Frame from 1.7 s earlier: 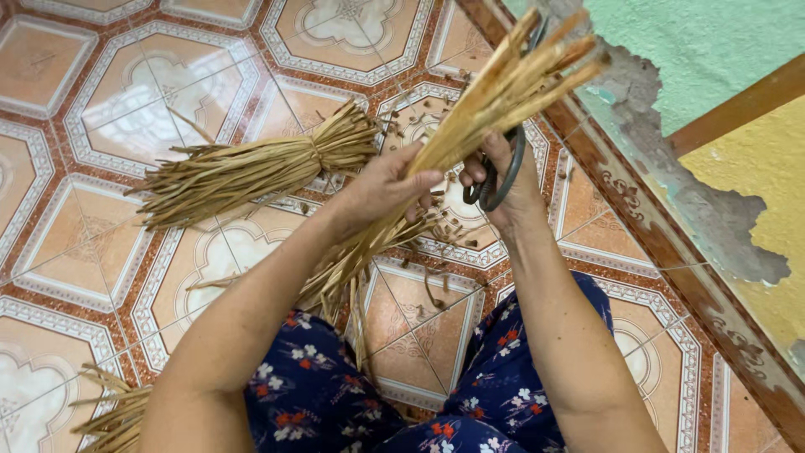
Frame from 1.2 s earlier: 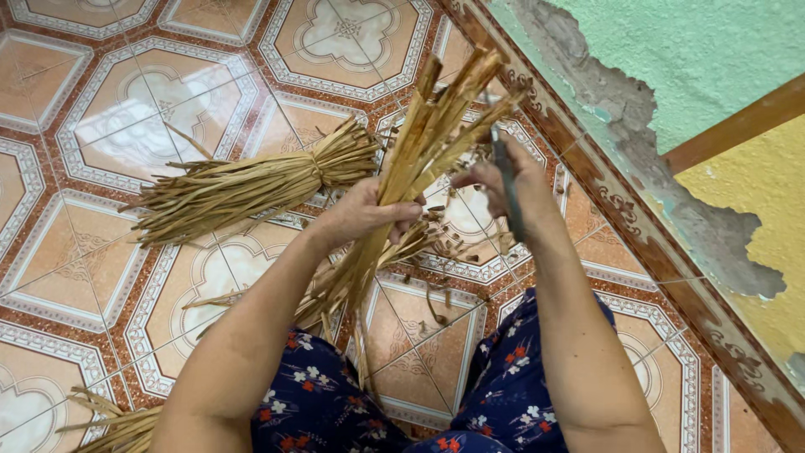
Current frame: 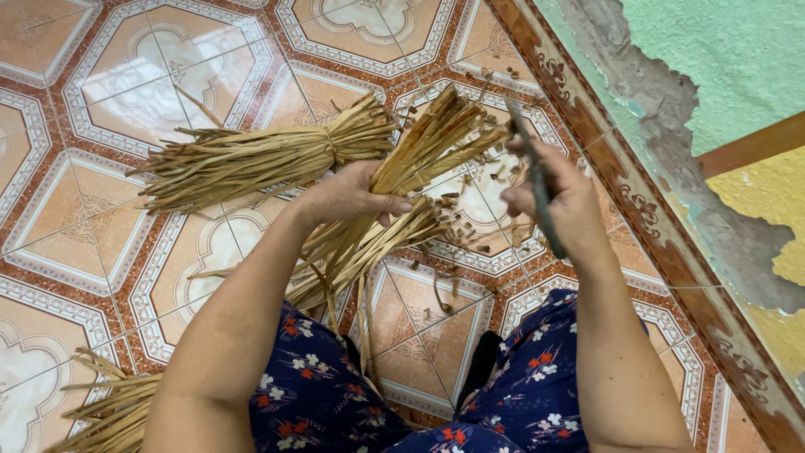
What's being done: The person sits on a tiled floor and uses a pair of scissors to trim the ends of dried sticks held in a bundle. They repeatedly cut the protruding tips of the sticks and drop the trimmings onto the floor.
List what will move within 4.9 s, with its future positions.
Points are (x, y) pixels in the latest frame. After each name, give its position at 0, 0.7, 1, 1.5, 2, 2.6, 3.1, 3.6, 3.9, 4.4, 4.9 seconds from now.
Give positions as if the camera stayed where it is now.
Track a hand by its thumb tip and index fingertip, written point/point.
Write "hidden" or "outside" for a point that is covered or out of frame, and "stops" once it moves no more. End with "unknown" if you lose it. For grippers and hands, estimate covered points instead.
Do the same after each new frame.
black-handled scissors: (535, 174) (516, 179) (514, 177) (517, 177) (488, 180) (452, 175) (466, 174) (481, 183) (482, 179) (499, 166) (537, 140)
small bunch of dried sticks: (387, 186) (363, 165) (355, 158) (367, 158) (361, 157) (352, 167) (339, 165) (336, 162) (346, 162) (344, 162) (388, 196)
left hand: (410, 206)/(406, 198) (391, 159)/(400, 170) (386, 156)/(397, 165) (398, 163)/(403, 172) (393, 161)/(392, 164) (393, 177)/(384, 168) (366, 166)/(372, 160) (366, 165)/(369, 153) (376, 175)/(378, 163) (370, 174)/(376, 160) (410, 206)/(416, 208)
right hand: (500, 195)/(514, 146) (486, 204)/(497, 153) (488, 201)/(492, 159) (487, 195)/(494, 167) (461, 205)/(473, 159) (429, 201)/(439, 160) (440, 202)/(451, 164) (450, 205)/(460, 163) (454, 204)/(463, 168) (469, 186)/(479, 164) (488, 164)/(507, 136)

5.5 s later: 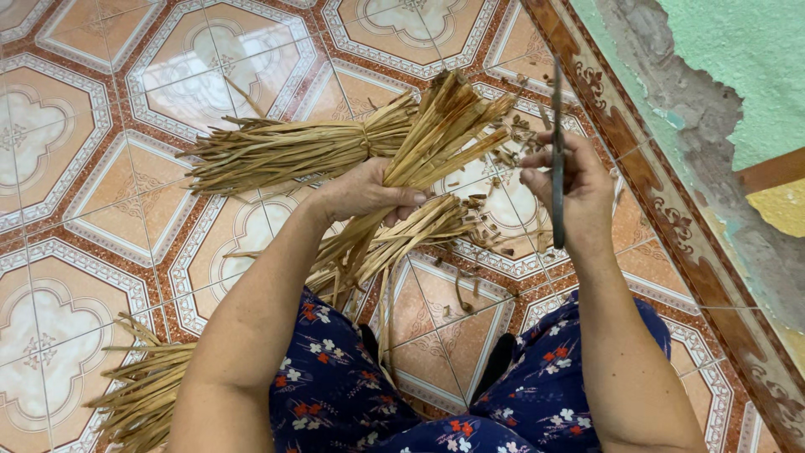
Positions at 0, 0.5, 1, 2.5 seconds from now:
black-handled scissors: (557, 154) (520, 176) (520, 176) (527, 173)
small bunch of dried sticks: (400, 179) (399, 174) (397, 151) (389, 145)
left hand: (423, 199)/(424, 200) (417, 181)/(417, 196) (422, 160)/(417, 133) (399, 131)/(402, 158)
right hand: (519, 174)/(535, 141) (502, 198)/(513, 160) (494, 206)/(513, 162) (495, 197)/(510, 166)

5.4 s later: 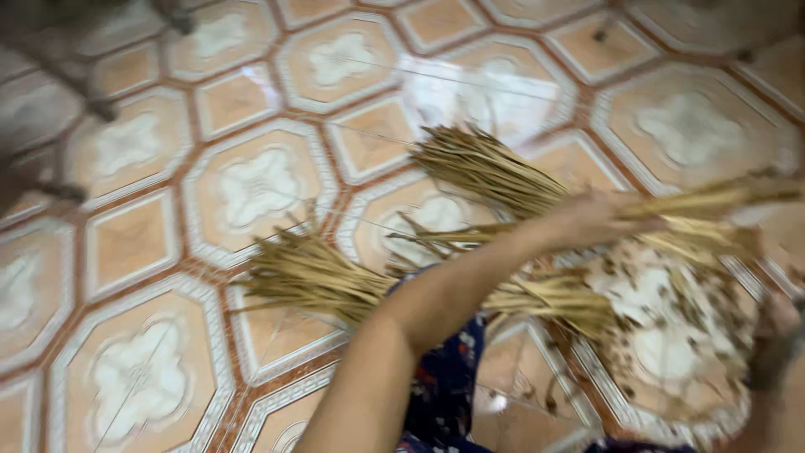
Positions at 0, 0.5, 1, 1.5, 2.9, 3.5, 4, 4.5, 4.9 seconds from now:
black-handled scissors: (770, 352) (730, 322) (732, 345) (725, 351) (716, 340) (744, 345) outside (659, 350) (786, 337)
small bunch of dried sticks: (635, 214) (617, 238) (614, 255) (611, 259) (601, 250) (595, 253) (624, 217) (665, 287) (746, 372)
left hand: (659, 231)/(660, 212) (657, 240)/(649, 243) (650, 261)/(608, 266) (644, 267)/(584, 265) (610, 287)/(608, 275) (606, 293)/(606, 276) (659, 241)/(661, 234) (713, 327)/(714, 323) (675, 329)/(747, 259)
right hand: (765, 280)/outside (678, 335)/(741, 305) (685, 351)/(743, 321) (679, 360)/(727, 330) (667, 345)/(719, 316) (693, 341)/(748, 314) (755, 334)/(800, 315) (665, 295)/(706, 286) (715, 308)/(706, 297)

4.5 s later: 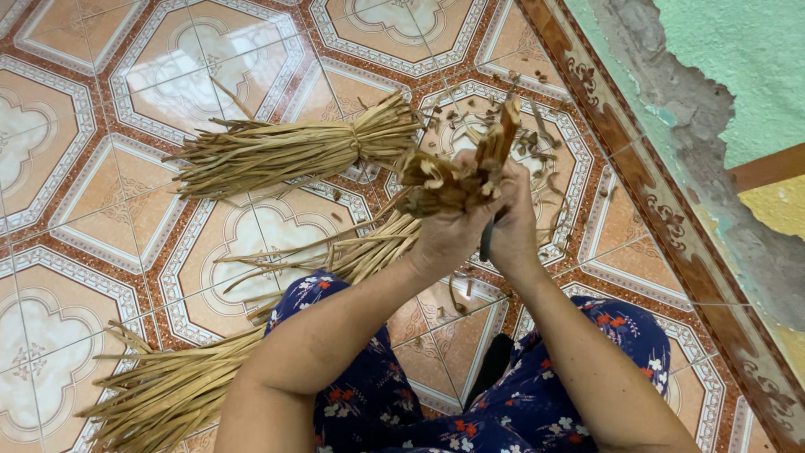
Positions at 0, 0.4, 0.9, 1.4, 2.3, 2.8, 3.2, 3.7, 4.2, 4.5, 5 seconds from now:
black-handled scissors: (488, 235) (562, 158) (465, 232) (473, 222) (553, 176) (563, 174) (567, 176) (596, 162) (557, 180) (546, 182) (579, 169)
small bunch of dried sticks: (459, 182) (555, 202) (450, 232) (403, 128) (376, 140) (378, 155) (384, 166) (359, 145) (332, 141) (343, 143) (361, 145)
left hand: (504, 195)/(504, 189) (480, 217)/(484, 129) (458, 145)/(472, 156) (419, 118)/(425, 119) (404, 136)/(414, 132) (398, 170)/(399, 175) (398, 184)/(397, 189) (383, 148)/(385, 157) (346, 106)/(369, 119) (362, 116)/(378, 130) (383, 140)/(384, 155)
right hand: (465, 189)/(487, 160) (510, 168)/(502, 161) (442, 241)/(453, 212) (463, 232)/(462, 196) (518, 201)/(542, 161) (530, 194)/(548, 165) (532, 194)/(554, 165) (561, 173)/(574, 161) (526, 189)/(537, 172) (517, 193)/(523, 178) (546, 175)/(558, 161)

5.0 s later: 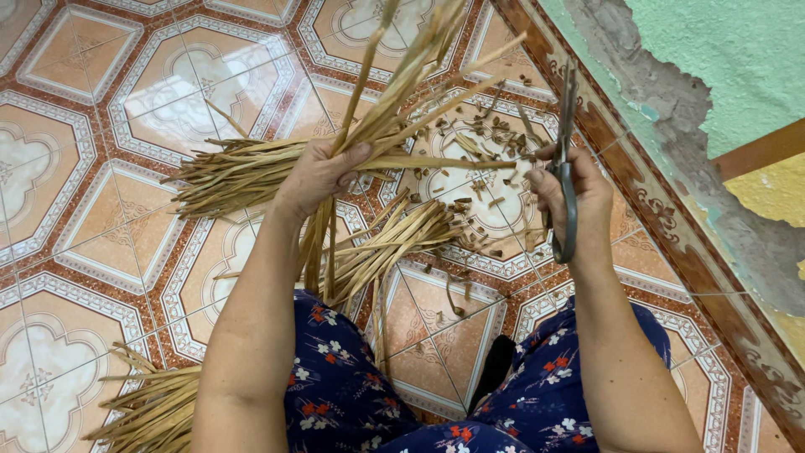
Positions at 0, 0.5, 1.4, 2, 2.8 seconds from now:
black-handled scissors: (562, 164) (581, 162) (532, 154) (465, 165) (512, 142)
small bunch of dried sticks: (346, 154) (369, 177) (325, 141) (426, 169) (476, 199)
left hand: (367, 147)/(369, 161) (389, 194)/(388, 198) (352, 106)/(355, 103) (423, 103)/(412, 88) (515, 206)/(519, 196)
right hand: (529, 172)/(541, 157) (553, 171)/(560, 150) (498, 172)/(510, 153) (421, 192)/(432, 171) (473, 131)/(460, 145)

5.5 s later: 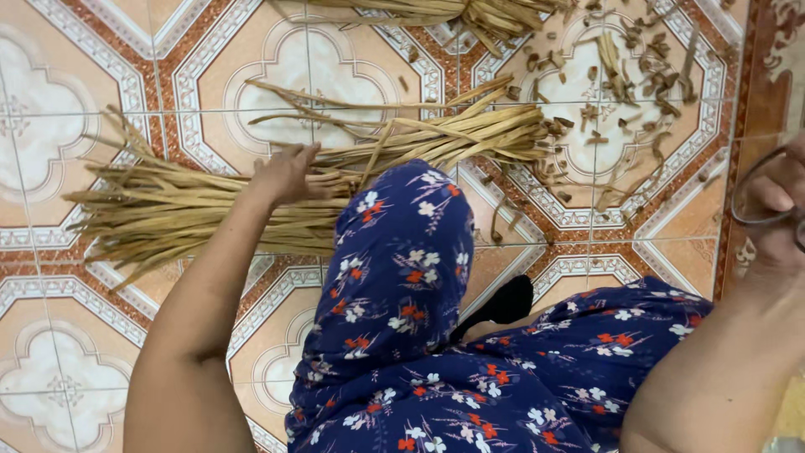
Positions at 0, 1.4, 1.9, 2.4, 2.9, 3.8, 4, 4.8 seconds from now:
black-handled scissors: (782, 201) outside outside outside (735, 134) hidden hidden hidden
loose bunch of dried sticks: (421, 138) (446, 48) (428, 133) (445, 102) (615, 69) (621, 125) (610, 136) (576, 46)
left hand: (327, 198)/(318, 143) (486, 60)/(477, 42) (473, 129)/(473, 122) (495, 103)/(481, 84) (655, 103)/(660, 73) (673, 155)/(660, 152) (677, 151)/(653, 138) (629, 75)/(623, 37)
right hand: outside outside outside outside (685, 122)/(743, 75) (611, 103)/(620, 52) (582, 91)/(589, 43) (695, 95)/(719, 61)

